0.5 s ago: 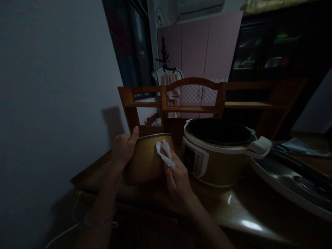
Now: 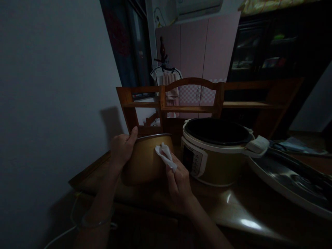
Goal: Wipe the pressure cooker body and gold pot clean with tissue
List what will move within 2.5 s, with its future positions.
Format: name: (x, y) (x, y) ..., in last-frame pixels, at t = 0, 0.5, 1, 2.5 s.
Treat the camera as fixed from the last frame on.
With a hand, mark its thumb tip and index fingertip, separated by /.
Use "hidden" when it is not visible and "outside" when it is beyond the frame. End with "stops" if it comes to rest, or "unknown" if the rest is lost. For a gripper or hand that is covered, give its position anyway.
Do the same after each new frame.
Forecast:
white tissue: (165, 156) (173, 150) (167, 152) (162, 158)
right hand: (169, 168)/(163, 152) (175, 162)/(170, 147) (169, 164)/(165, 149) (165, 173)/(158, 155)

